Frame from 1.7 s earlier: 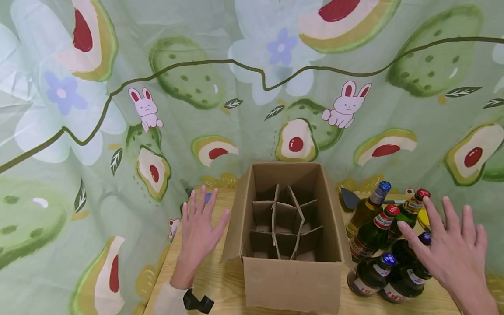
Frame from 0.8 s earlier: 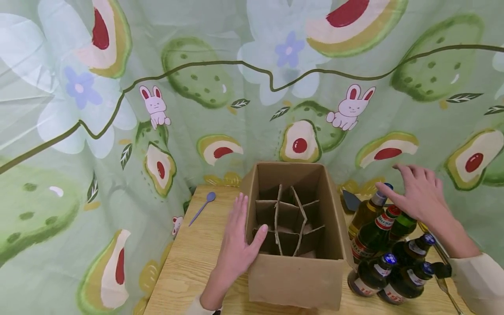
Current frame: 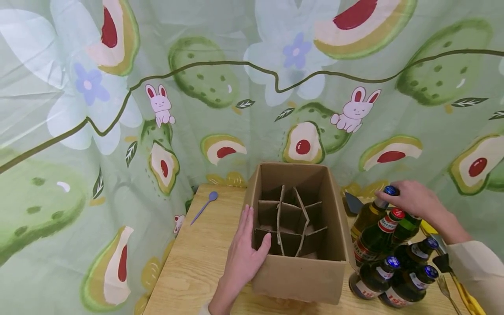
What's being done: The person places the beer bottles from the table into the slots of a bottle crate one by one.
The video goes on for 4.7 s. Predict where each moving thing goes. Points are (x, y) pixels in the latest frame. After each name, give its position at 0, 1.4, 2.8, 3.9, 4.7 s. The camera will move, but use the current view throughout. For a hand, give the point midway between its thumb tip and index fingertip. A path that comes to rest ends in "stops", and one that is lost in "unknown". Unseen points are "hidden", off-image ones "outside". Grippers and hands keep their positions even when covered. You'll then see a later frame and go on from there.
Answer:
golden beer bottle with blue cap: (370, 215) (370, 214) (357, 131) (280, 167) (270, 186)
right hand: (384, 197) (385, 194) (387, 81) (294, 132) (273, 170)

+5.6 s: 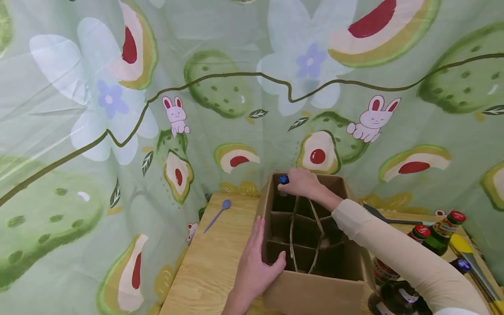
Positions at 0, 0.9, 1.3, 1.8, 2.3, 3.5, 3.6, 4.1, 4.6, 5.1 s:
green beer bottle with red neck label: (390, 265) (390, 265) (390, 265) (390, 265) (390, 265) (390, 265) (390, 265) (396, 251) stops
right hand: (285, 188) (299, 179) (338, 205) (371, 242) (398, 242) (402, 234) (402, 235) (404, 234) (404, 228) (404, 221)

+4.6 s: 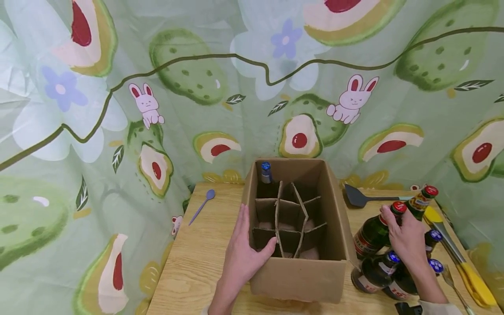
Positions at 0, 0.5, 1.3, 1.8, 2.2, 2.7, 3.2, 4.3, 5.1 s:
green beer bottle with red neck label: (374, 233) (375, 231) (381, 220) (388, 213) (394, 199) (377, 172) (339, 162) (314, 164) (308, 182)
right hand: (382, 208) (382, 201) (392, 185) (402, 170) (410, 148) (384, 114) (339, 110) (312, 134) (308, 167)

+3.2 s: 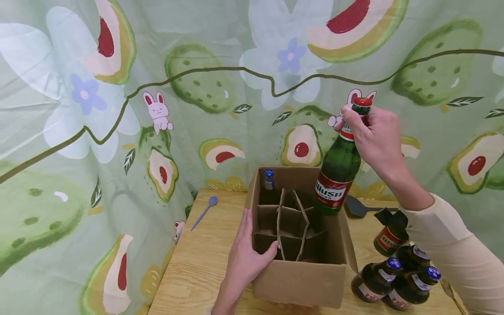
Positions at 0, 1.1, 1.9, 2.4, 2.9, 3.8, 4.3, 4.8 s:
green beer bottle with red neck label: (339, 164) (316, 170) (310, 187) (306, 195) (307, 195) (311, 195) stops
right hand: (339, 119) (313, 142) (309, 174) (304, 185) (304, 184) (308, 172) (310, 171) (315, 169)

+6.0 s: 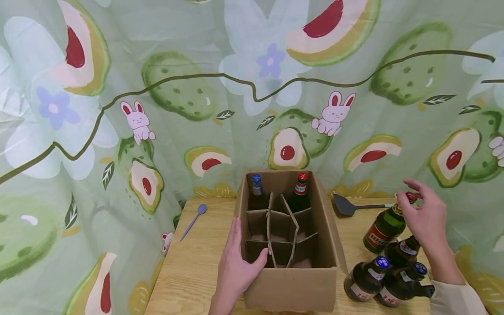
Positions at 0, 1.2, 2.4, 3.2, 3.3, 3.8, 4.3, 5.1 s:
green beer bottle with yellow neck label: (387, 226) (388, 226) (387, 226) (392, 188) (391, 181) (375, 156) (307, 171) (265, 202)
right hand: (398, 185) (397, 208) (400, 204) (411, 164) (413, 157) (397, 122) (324, 130) (272, 175)

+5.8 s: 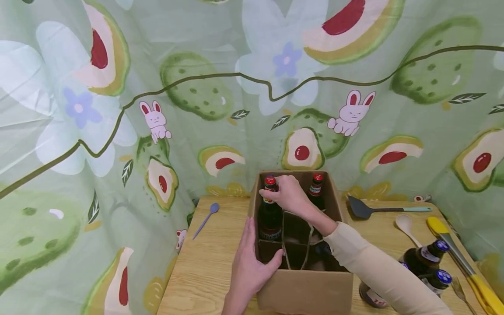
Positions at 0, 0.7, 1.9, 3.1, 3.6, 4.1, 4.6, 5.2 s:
green beer bottle with yellow neck label: (270, 215) (268, 223) stops
right hand: (265, 191) (267, 209) (260, 206) (325, 185) (364, 217) (385, 251) (382, 259) (382, 265)

